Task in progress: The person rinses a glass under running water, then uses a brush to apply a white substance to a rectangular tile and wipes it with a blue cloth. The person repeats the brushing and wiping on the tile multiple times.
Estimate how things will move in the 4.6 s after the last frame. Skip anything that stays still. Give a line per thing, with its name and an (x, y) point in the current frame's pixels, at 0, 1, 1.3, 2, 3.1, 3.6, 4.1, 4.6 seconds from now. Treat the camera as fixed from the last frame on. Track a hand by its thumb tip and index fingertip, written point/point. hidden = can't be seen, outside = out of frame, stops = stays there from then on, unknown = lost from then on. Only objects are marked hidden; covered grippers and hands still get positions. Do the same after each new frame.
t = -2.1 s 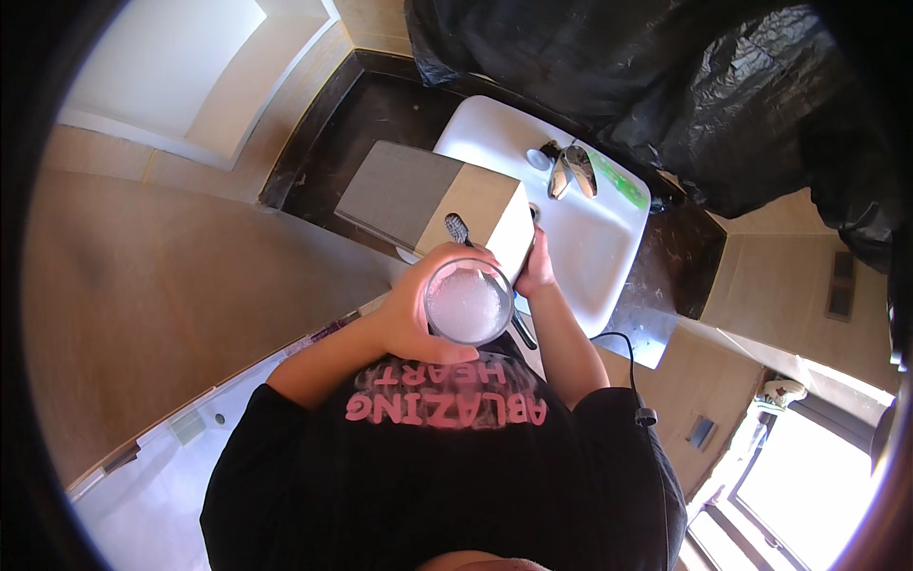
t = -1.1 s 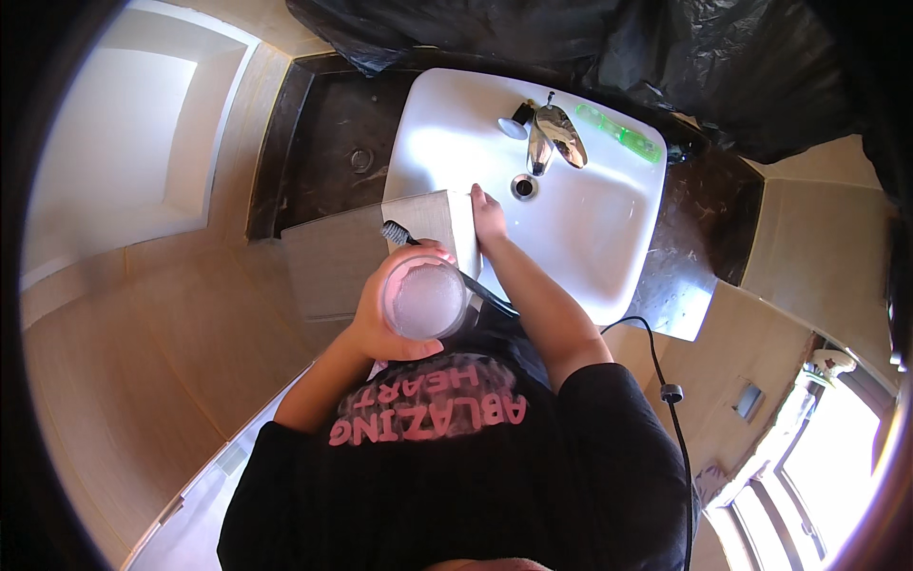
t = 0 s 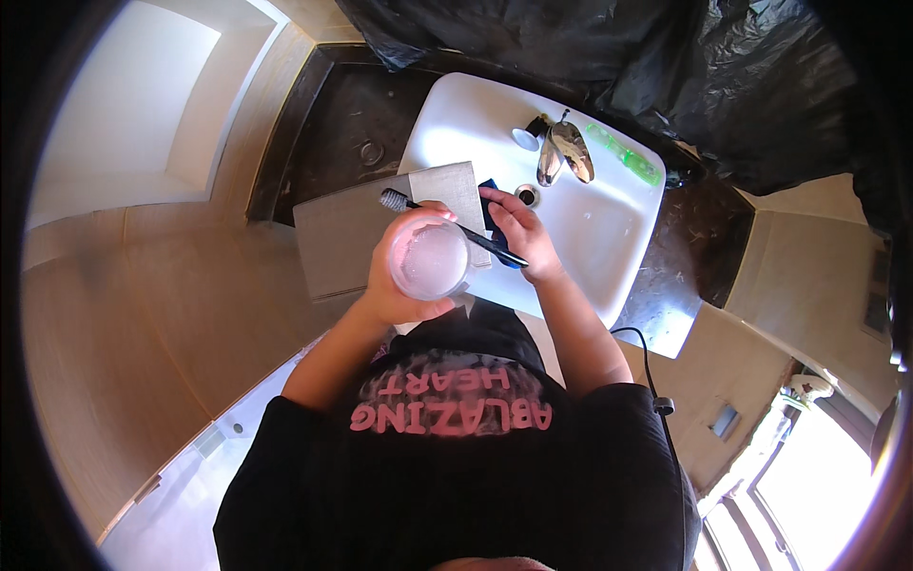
clear drinking glass: (431, 258) (381, 289) (408, 269) (360, 272) (330, 295) (336, 293) stops
black toothbrush: (459, 230) (401, 264) (427, 247) (384, 250) (346, 272) (350, 264) (436, 189) (469, 219)
gray and cream rectangular box: (378, 228) (358, 233) (374, 219) (335, 228) (385, 195) (336, 221) stops
blue cloth: (495, 218) (447, 178) (457, 145) (390, 172) (447, 201) (372, 216) (418, 267) (454, 265)
left hand: (448, 311)/(441, 216) (404, 329)/(385, 255) (428, 313)/(413, 235) (382, 305)/(363, 234) (355, 321)/(326, 266) (365, 323)/(330, 262) stops
right hand: (493, 206)/(479, 195) (432, 206)/(439, 160) (443, 147)/(449, 136) (403, 210)/(388, 199) (447, 136)/(461, 126) (387, 242)/(378, 231) (422, 233)/(433, 236) (463, 248)/(460, 254)

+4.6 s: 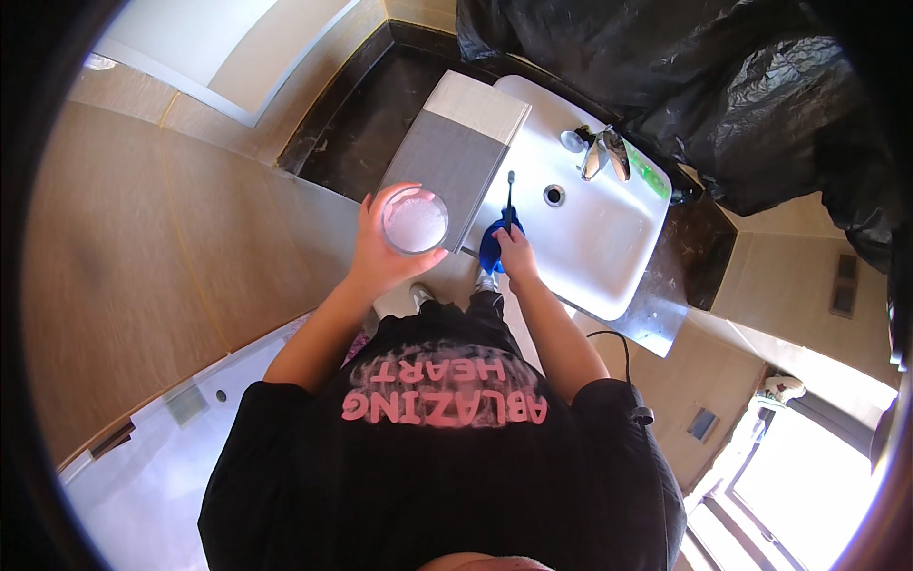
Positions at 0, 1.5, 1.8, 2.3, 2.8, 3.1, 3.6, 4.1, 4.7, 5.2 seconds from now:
clear drinking glass: (415, 221) (438, 219) (441, 219) (423, 218) (414, 240) stops
black toothbrush: (509, 204) (455, 229) (452, 240) (514, 174) (509, 145) (503, 139) (449, 189) (448, 133) (436, 137) (419, 158)
blue cloth: (495, 241) (517, 188) stops
left hand: (440, 255)/(416, 190) (457, 257)/(436, 187) (460, 256)/(437, 187) (450, 252)/(421, 186) (444, 265)/(414, 203) stops
right hand: (500, 229)/(495, 236) (495, 259)/(482, 249) (483, 259)/(476, 250) (543, 206)/(529, 194) (540, 173)/(521, 153) (538, 167)/(512, 144) (500, 204)/(464, 190) (494, 159)/(461, 140) (486, 163)/(450, 144) (475, 161)/(437, 151)

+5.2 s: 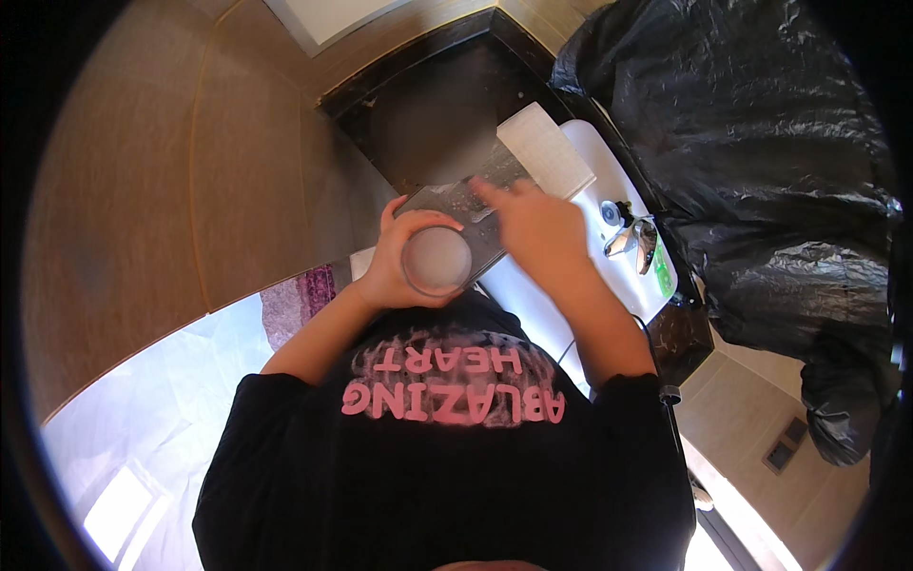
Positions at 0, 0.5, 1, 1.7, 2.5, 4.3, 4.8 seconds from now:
clear drinking glass: (437, 260) (434, 259) (441, 250) (444, 245) (433, 244) (418, 285) (424, 296)
black toothbrush: (469, 181) (512, 140) (507, 144) (546, 120) (508, 167) (420, 202) (429, 224)
left hand: (454, 293)/(450, 224) (452, 295)/(446, 224) (460, 285)/(448, 209) (469, 277)/(451, 209) (460, 274)/(440, 208) (432, 330)/(433, 252) (433, 338)/(439, 261)
right hand: (521, 211)/(489, 182) (547, 183)/(522, 152) (548, 181)/(520, 151) (566, 169)/(541, 137) (556, 208)/(527, 176) (457, 237)/(427, 213) (483, 245)/(445, 222)

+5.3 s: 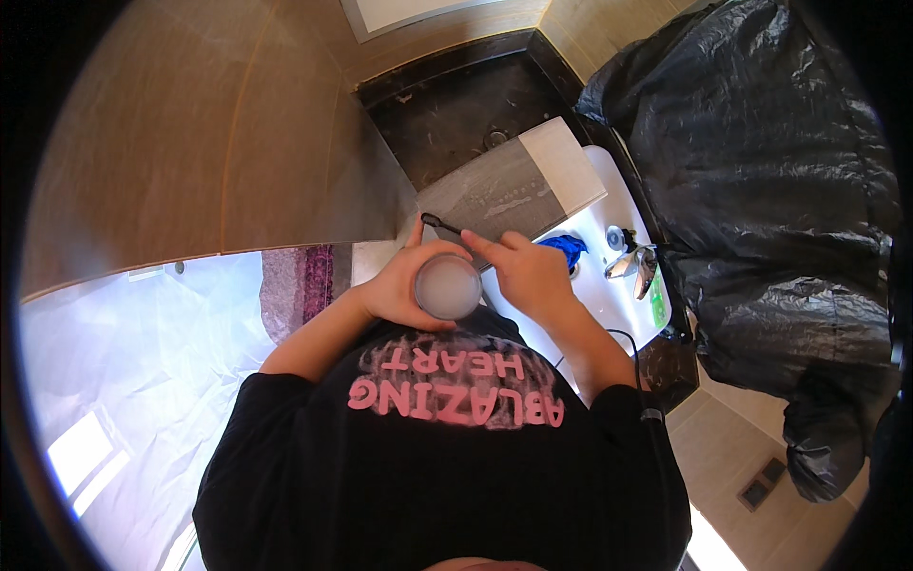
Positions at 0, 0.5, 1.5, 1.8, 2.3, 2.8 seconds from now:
clear drinking glass: (448, 287) (449, 285) (453, 304) (453, 304) (413, 259) (425, 273)
black toothbrush: (456, 231) (474, 227) (490, 210) (469, 230) (473, 238) (478, 256)
left hand: (446, 329)/(466, 259) (450, 327)/(468, 258) (456, 336)/(472, 280) (451, 336)/(471, 282) (407, 291)/(429, 238) (413, 298)/(440, 255)
right hand: (503, 258)/(473, 230) (517, 263)/(490, 231) (523, 246)/(503, 216) (503, 263)/(480, 237) (494, 278)/(481, 248) (492, 305)/(484, 264)

